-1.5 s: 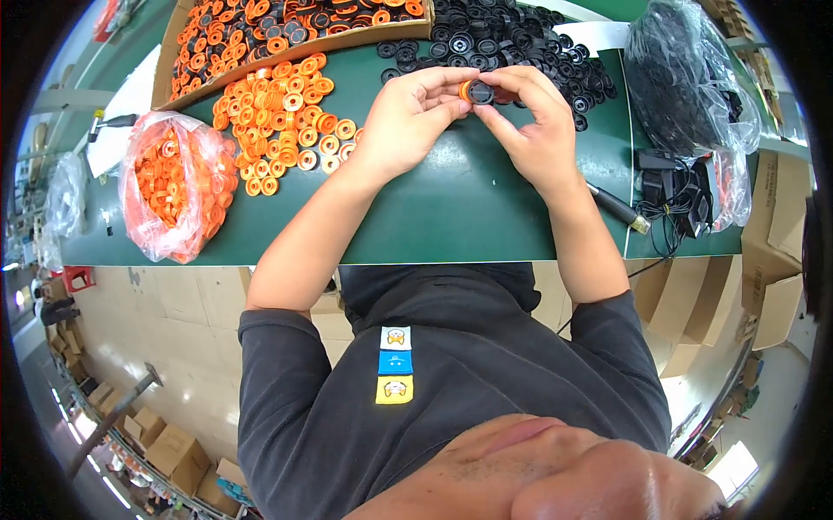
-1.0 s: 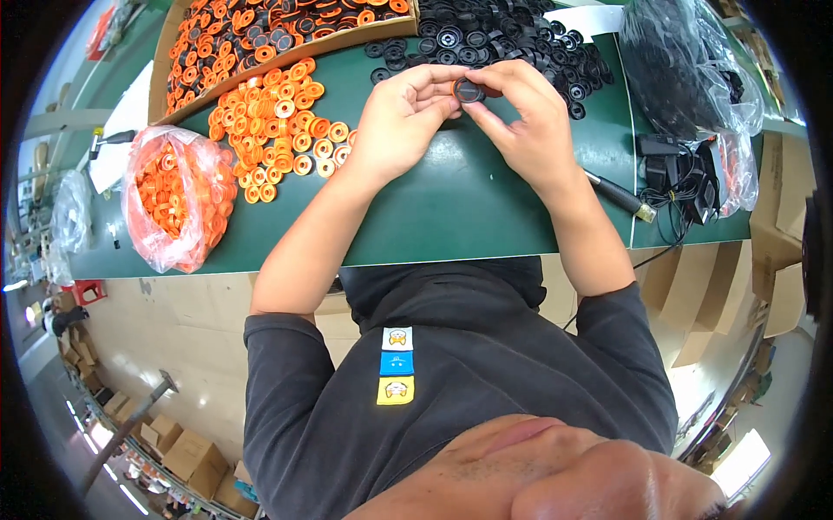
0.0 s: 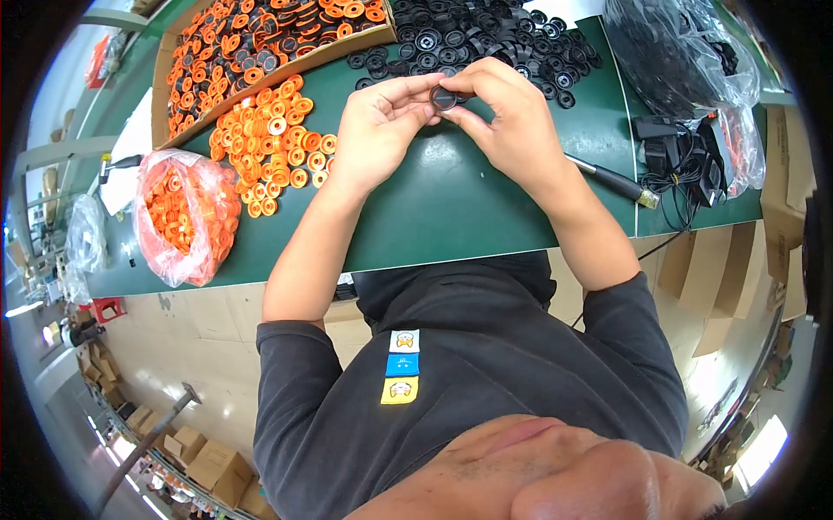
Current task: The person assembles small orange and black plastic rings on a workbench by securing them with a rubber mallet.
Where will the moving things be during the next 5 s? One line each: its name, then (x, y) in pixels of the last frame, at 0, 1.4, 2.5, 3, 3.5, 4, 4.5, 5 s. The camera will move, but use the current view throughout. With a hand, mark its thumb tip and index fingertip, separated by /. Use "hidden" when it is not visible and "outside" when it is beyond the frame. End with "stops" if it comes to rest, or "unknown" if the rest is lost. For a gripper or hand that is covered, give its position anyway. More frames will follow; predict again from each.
rubber mallet with yellow and black head: (591, 169) (591, 169) (591, 169) (591, 169) (591, 169) (559, 173) (508, 190) (517, 185)
black plastic ring cap: (444, 97) (437, 95) (434, 91) (443, 97) (448, 165) (442, 179) stops
orange plastic ring: (440, 97) (446, 86) (446, 81) (458, 84) (450, 132) (442, 179) stops
left hand: (430, 107)/(441, 77) (439, 100)/(439, 81) (431, 86)/(442, 73) (446, 96)/(452, 81) (464, 150)/(467, 144) (460, 128)/(467, 123) (454, 119)/(464, 114) (457, 116)/(466, 115)
right hand: (450, 113)/(451, 87) (447, 103)/(443, 90) (456, 91)/(444, 78) (455, 103)/(456, 84) (549, 149)/(550, 118) (574, 190)/(577, 177) (535, 215)/(526, 206) (538, 214)/(535, 203)

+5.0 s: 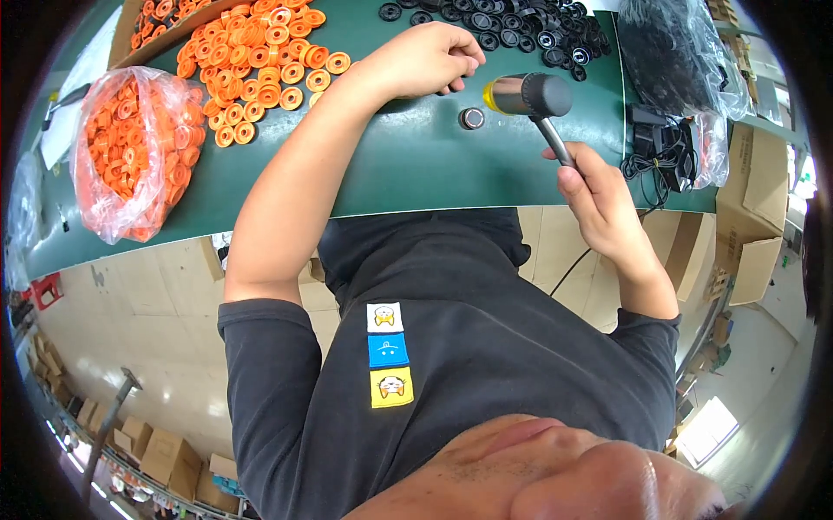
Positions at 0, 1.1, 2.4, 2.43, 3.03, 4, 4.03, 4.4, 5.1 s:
rubber mallet with yellow and black head: (551, 136) (535, 129) (553, 134) (558, 134) (566, 118) (591, 135) stops
black plastic ring cap: (471, 118) (471, 118) (471, 118) (471, 118) (492, 92) (510, 61) (510, 62) (514, 73) hidden
orange plastic ring: (471, 120) (471, 120) (471, 120) (471, 120) (492, 91) (510, 68) (510, 68) (514, 79) hidden
left hand: (476, 64)/(480, 66) (472, 60)/(480, 66) (429, 102)/(464, 89) (428, 106)/(463, 93) (467, 111)/(486, 90) (488, 75)/(514, 50) (489, 76)/(516, 47) (497, 81)/(538, 41) outside
right hand: (558, 169)/(550, 159) (544, 162)/(541, 161) (550, 166)/(543, 163) (556, 164)/(550, 160) (547, 128)/(554, 92) (511, 81)/(515, 60) (510, 81)/(513, 61) (502, 87)/(498, 69) (483, 92)/(475, 73)

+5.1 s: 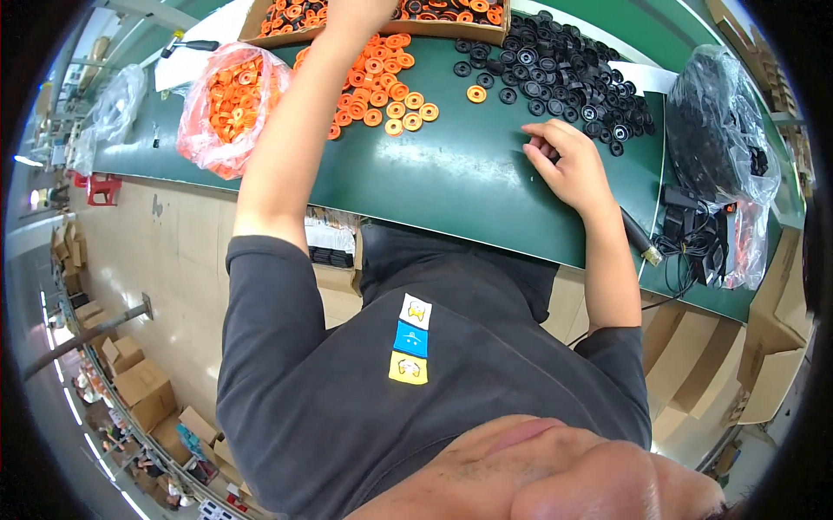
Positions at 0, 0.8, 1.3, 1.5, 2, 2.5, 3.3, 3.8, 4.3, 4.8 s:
orange plastic ring: (476, 94) (482, 45) (472, 46) (474, 50) (504, 79) (486, 65) (490, 85) (503, 85) stops
orange plastic ring: (428, 112) (428, 112) (454, 106) (478, 107) (521, 83) (490, 121) stops
left hand: outside (485, 45)/(485, 34) (473, 45)/(478, 35) (475, 53)/(483, 35) (501, 88)/(513, 66) (486, 73)/(492, 53) (490, 92)/(495, 74) (501, 92)/(508, 73) (500, 94)/(511, 74) (501, 93)/(516, 74)
right hand: (530, 151)/(527, 134) (491, 111)/(492, 106) (469, 147)/(455, 122) (478, 135)/(479, 121) (511, 95)/(525, 79) (500, 121)/(496, 98) (520, 99)/(515, 85) (519, 92)/(522, 71) (513, 100)/(519, 72) (514, 103)/(513, 73)

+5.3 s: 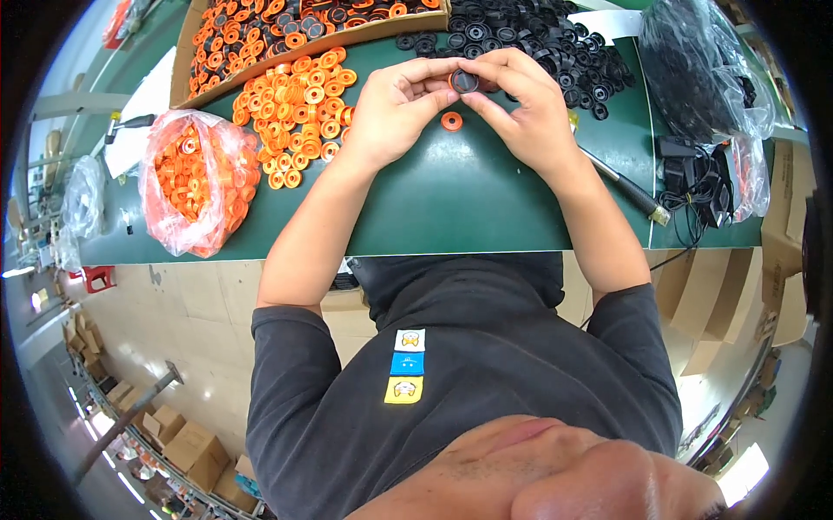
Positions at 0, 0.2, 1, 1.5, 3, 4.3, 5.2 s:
rubber mallet with yellow and black head: (605, 169) (605, 169) (605, 169) (605, 169) (574, 179) (526, 153) (537, 153)
orange plastic ring: (453, 81) (458, 82) (458, 74) (467, 76) (490, 138) stops
black plastic ring cap: (465, 81) (462, 82) (457, 82) (461, 83) (493, 135) stops
left hand: (454, 94)/(463, 65) (454, 95)/(462, 65) (448, 85)/(451, 59) (448, 87)/(460, 67) (466, 102)/(471, 98) (465, 110)/(468, 97) (475, 129)/(480, 107)
right hand: (468, 99)/(461, 64) (468, 99)/(462, 65) (461, 97)/(459, 66) (467, 93)/(464, 75) (582, 187)/(586, 177) (542, 167)/(547, 165) (552, 166)/(554, 163)

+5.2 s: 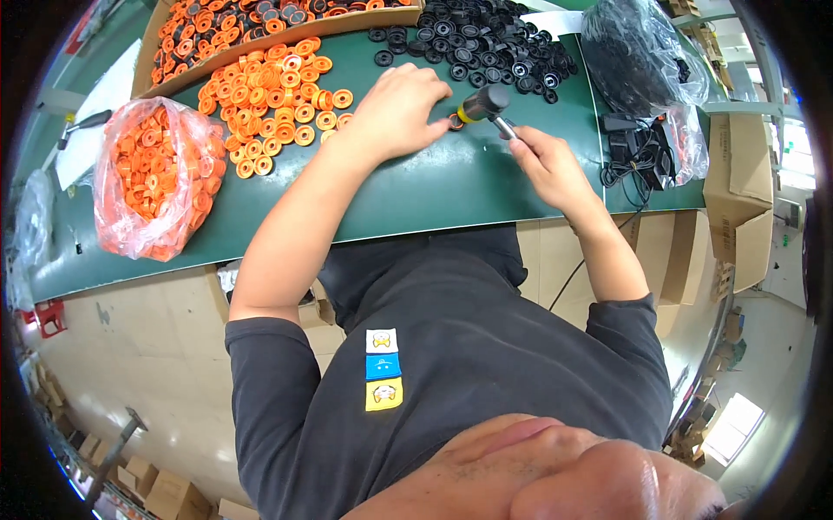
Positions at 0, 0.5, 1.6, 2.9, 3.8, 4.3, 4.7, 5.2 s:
rubber mallet with yellow and black head: (504, 129) (534, 136) (554, 139) stops
orange plastic ring: (456, 122) (438, 105) hidden hidden hidden hidden hidden hidden
orange plastic ring: (422, 105) (422, 105) (422, 105) (437, 67) (431, 73) (431, 74) (433, 76) (441, 67)
black plastic ring cap: (456, 121) (439, 104) (379, 62) hidden hidden hidden hidden hidden
black plastic ring cap: hidden hidden hidden (451, 69) (443, 74) stops
left hand: (439, 116)/(442, 96) (436, 112)/(436, 97) (387, 69)/(382, 55) (436, 79)/(436, 58) (425, 81)/(431, 64) (420, 83)/(430, 66) (426, 86)/(432, 64) (431, 73)/(432, 58)
right hand: (512, 144)/(512, 144) (524, 131)/(528, 115) (416, 108)/(417, 80) (445, 82)/(446, 52) (441, 90)/(446, 60) (440, 92)/(445, 62) (440, 93)/(441, 64) (438, 85)/(442, 55)

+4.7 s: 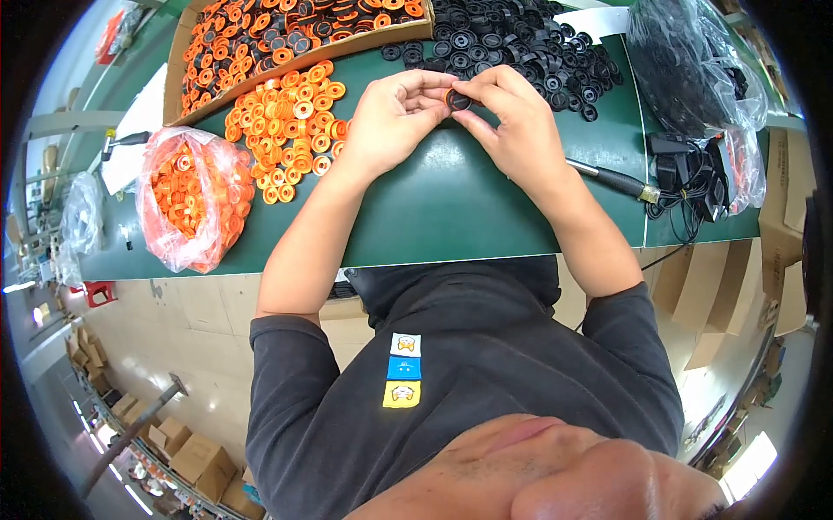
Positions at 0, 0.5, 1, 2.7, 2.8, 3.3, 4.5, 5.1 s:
rubber mallet with yellow and black head: (591, 172) (591, 172) (591, 172) (591, 172) (591, 172) (591, 172) (513, 158) (507, 161)
orange plastic ring: (450, 100) (456, 91) (464, 83) (460, 147) stops
black plastic ring cap: (457, 100) (457, 100) (459, 91) (462, 146) stops
left hand: (447, 109)/(454, 83) (448, 96)/(451, 77) (450, 96)/(460, 72) (457, 139)/(464, 126) (455, 140)/(463, 126) (449, 158)/(460, 138) (438, 123)/(463, 100) (429, 118)/(459, 92)
right hand: (459, 117)/(457, 87) (456, 109)/(457, 77) (462, 103)/(460, 79) (579, 179)/(589, 163) (578, 178)/(589, 163) (575, 175)/(587, 164) (531, 186)/(532, 182) (526, 182)/(524, 173)

